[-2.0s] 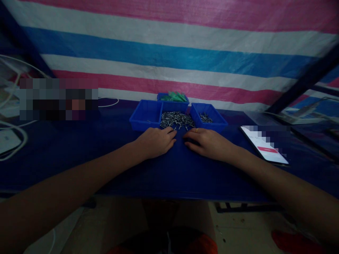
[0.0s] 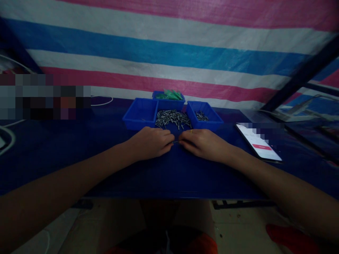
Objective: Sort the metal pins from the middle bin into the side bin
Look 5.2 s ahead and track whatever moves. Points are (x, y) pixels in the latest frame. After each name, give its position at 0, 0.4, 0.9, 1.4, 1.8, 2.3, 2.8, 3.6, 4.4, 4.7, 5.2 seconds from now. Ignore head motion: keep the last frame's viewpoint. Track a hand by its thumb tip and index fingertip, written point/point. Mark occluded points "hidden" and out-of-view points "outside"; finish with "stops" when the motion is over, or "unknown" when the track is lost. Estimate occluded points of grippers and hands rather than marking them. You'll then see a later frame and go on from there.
left hand: (171, 145)/(168, 143) (175, 145)/(175, 143) (173, 144)/(170, 143) (172, 143)/(167, 142) (169, 140)/(166, 141) (176, 142)/(174, 140) (169, 138)/(166, 138) (170, 143)/(167, 142) (171, 139)/(167, 139) stops
right hand: (181, 143)/(182, 145) (182, 144)/(184, 147) (180, 146)/(181, 146) (181, 142)/(182, 144) (184, 139)/(184, 140) (181, 146)/(184, 148) (181, 141)/(180, 139) (178, 154)/(176, 143) (183, 139)/(179, 138) (182, 141)/(181, 142) (183, 140)/(181, 140)

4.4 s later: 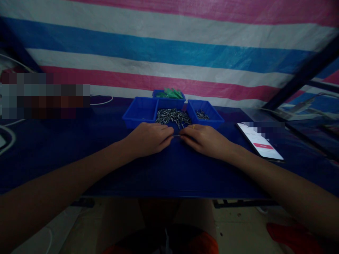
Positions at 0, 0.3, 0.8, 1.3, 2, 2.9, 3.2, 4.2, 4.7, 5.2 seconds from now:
metal pin: (176, 136) (178, 137) (178, 136) (178, 134) (178, 134) (177, 134) (176, 134) (181, 144) (177, 139) (175, 140)
left hand: (171, 138)/(167, 138) (172, 137)/(167, 138) (171, 138)/(165, 138) (171, 137)/(164, 138) (171, 137)/(166, 138) (171, 137)/(165, 138) (170, 136)/(164, 138) (176, 147)/(173, 145) (168, 142)/(165, 143) (169, 144)/(165, 145)
right hand: (183, 138)/(179, 137) (182, 140)/(181, 141) (183, 139)/(181, 139) (183, 137)/(181, 137) (182, 137)/(181, 138) (182, 139)/(182, 138) (182, 138)/(181, 138) (181, 145)/(183, 147) (182, 141)/(182, 140) (180, 145)/(179, 143)

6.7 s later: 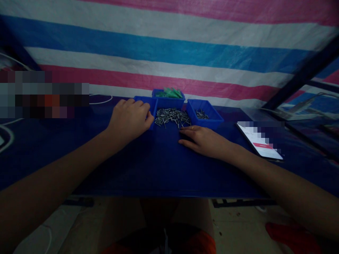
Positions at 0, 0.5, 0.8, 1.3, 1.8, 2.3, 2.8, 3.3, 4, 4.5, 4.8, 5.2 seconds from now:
left hand: (150, 113)/(144, 115) (168, 138)/(165, 137) (167, 144)/(164, 144) (168, 146)/(165, 143) (169, 140)/(163, 141) stops
right hand: (179, 142)/(178, 136) (181, 139)/(185, 141) (187, 138)/(184, 139) (182, 146)/(177, 148) (180, 141)/(182, 142) stops

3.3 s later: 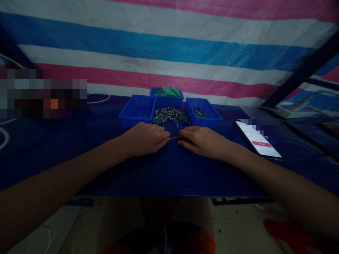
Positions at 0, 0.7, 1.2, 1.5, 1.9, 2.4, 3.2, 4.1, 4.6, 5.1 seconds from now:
left hand: (168, 140)/(162, 141) (168, 140)/(162, 140) (168, 140)/(162, 141) (168, 140)/(162, 141) (167, 140)/(161, 141) (168, 141)/(162, 142) (168, 140)/(162, 141) (169, 138)/(163, 139) (172, 141)/(171, 136) (172, 142)/(172, 139)
right hand: (180, 142)/(181, 142) (178, 139)/(181, 141) (179, 141)/(182, 143) (179, 141)/(182, 142) (180, 141)/(182, 142) (180, 142)/(183, 141) (187, 140)/(188, 142) (182, 140)/(181, 139) (177, 141)/(179, 142) (177, 143)/(181, 144)

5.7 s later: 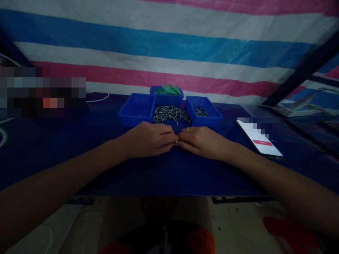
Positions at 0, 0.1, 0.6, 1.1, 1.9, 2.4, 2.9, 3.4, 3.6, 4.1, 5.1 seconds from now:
metal pin: (176, 143) (174, 143) (173, 137) (174, 134) (174, 132) (173, 134) (174, 135) (173, 136) stops
left hand: (172, 143)/(173, 141) (171, 143)/(173, 141) (168, 139)/(167, 137) (167, 137)/(162, 137) (168, 136)/(163, 137) (169, 138)/(164, 139) (168, 138)/(163, 138) (167, 138)/(162, 138) stops
right hand: (177, 144)/(181, 146) (177, 145)/(180, 145) (178, 142)/(180, 143) (179, 138)/(183, 141) (180, 136)/(180, 137) (179, 137)/(176, 136) (179, 137)/(177, 137) (181, 138)/(178, 138) stops

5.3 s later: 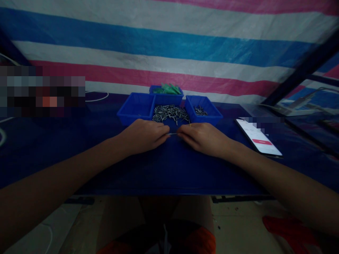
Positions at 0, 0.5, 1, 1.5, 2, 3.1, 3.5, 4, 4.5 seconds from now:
metal pin: (173, 133) (174, 131) (174, 133) (187, 109) hidden hidden hidden hidden hidden
left hand: (168, 137)/(161, 136) (168, 133)/(160, 135) (167, 133)/(163, 134) (166, 134)/(165, 130) (165, 139)/(162, 137) (171, 135)/(168, 135) (170, 134)/(166, 136) (169, 138)/(166, 138) (169, 139)/(164, 140)
right hand: (180, 136)/(180, 137) (180, 135)/(182, 138) (181, 135)/(183, 135) (194, 113)/(196, 115) (181, 129)/(179, 125) (178, 138)/(175, 140) (177, 135)/(180, 138) stops

